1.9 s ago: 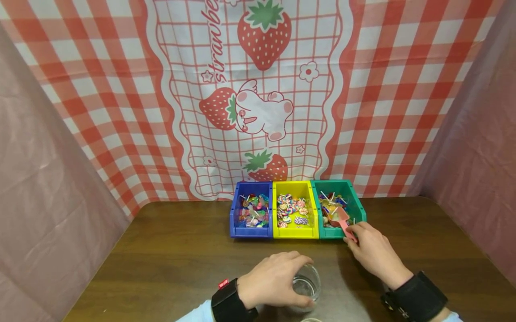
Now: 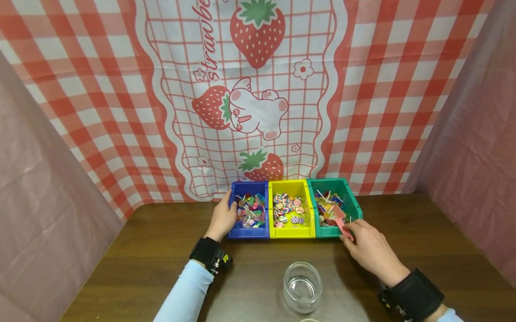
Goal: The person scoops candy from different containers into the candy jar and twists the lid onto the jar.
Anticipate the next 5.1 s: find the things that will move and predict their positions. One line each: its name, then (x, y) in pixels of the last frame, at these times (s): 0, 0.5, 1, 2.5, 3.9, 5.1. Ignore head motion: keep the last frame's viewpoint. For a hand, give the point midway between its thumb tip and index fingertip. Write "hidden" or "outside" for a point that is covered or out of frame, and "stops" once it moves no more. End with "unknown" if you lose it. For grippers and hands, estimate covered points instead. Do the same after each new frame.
right hand: (346, 234) (346, 226) (339, 212) (350, 206) (334, 212) (342, 210)

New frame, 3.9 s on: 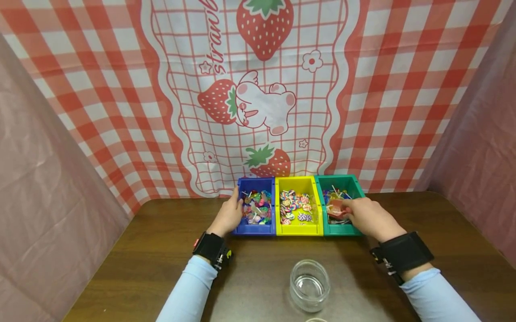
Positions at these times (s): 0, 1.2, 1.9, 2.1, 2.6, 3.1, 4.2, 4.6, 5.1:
pink plastic scoop: (338, 209) (340, 206) (347, 201) (348, 200) (346, 192) (333, 203) (319, 261) stops
right hand: (343, 210) (351, 208) (361, 204) (364, 203) (364, 197) (355, 207) (337, 251) (336, 255) (335, 256)

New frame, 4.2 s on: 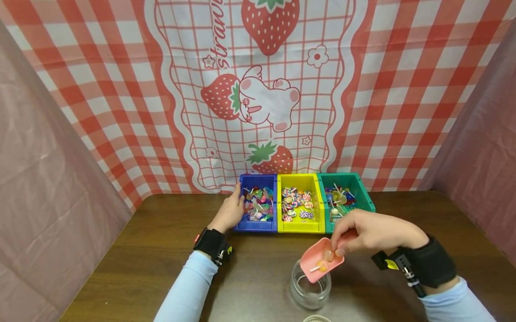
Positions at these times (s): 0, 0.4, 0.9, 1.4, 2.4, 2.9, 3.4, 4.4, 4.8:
pink plastic scoop: (322, 259) (321, 260) (322, 259) (329, 251) (352, 199) (351, 205) (347, 206) (342, 198) (341, 199)
scoopful of pale orange lollipops: (325, 261) (321, 264) (318, 266) (310, 285) stops
right hand: (339, 250) (338, 253) (337, 255) (344, 248) (363, 196) (362, 208) (359, 208) (354, 200) (351, 201)

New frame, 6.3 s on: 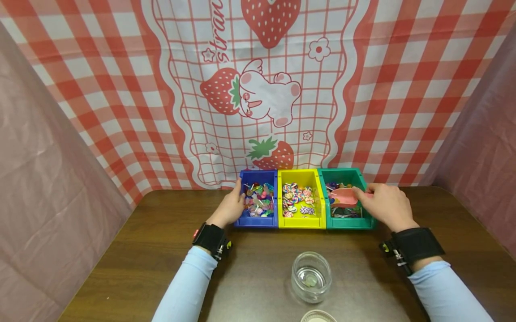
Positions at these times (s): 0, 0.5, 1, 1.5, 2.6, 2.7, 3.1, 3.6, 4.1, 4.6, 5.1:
pink plastic scoop: (344, 197) (347, 198) (349, 197) (352, 194) (323, 249) (322, 252) (320, 255) (320, 257) (323, 256) (337, 202) (354, 186)
scoopful of yellow and green candies: hidden (340, 201) (341, 198) (343, 194) (320, 256) (320, 259) (316, 269) (319, 268) (310, 278) stops
right hand: (366, 196) (370, 195) (376, 194) (375, 191) (334, 223) (333, 225) (329, 229) (329, 231) (332, 229) (360, 194) (375, 189)

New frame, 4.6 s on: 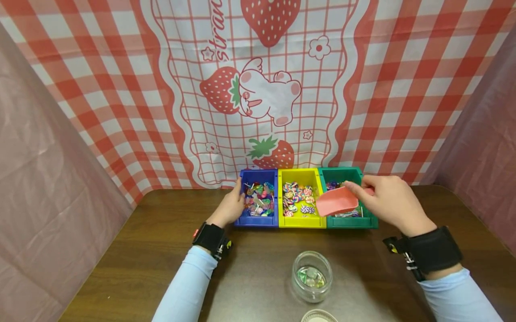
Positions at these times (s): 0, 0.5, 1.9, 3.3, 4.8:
pink plastic scoop: (337, 201) (355, 186) (343, 194) (340, 193) (350, 192)
right hand: (361, 193) (376, 188) (356, 194) (353, 192) (374, 187)

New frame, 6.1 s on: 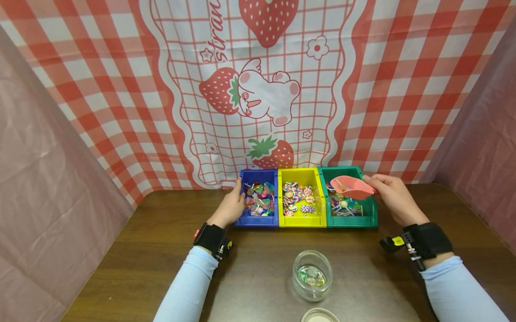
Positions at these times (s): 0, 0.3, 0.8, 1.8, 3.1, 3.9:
pink plastic scoop: (352, 188) (351, 197) (336, 230) (326, 248) (325, 251) (340, 186)
scoopful of red and purple candies: (344, 189) (346, 201) (334, 234) (326, 250) (312, 282) (312, 282)
right hand: (367, 184) (362, 187) (347, 206) (335, 220) (336, 221) (361, 185)

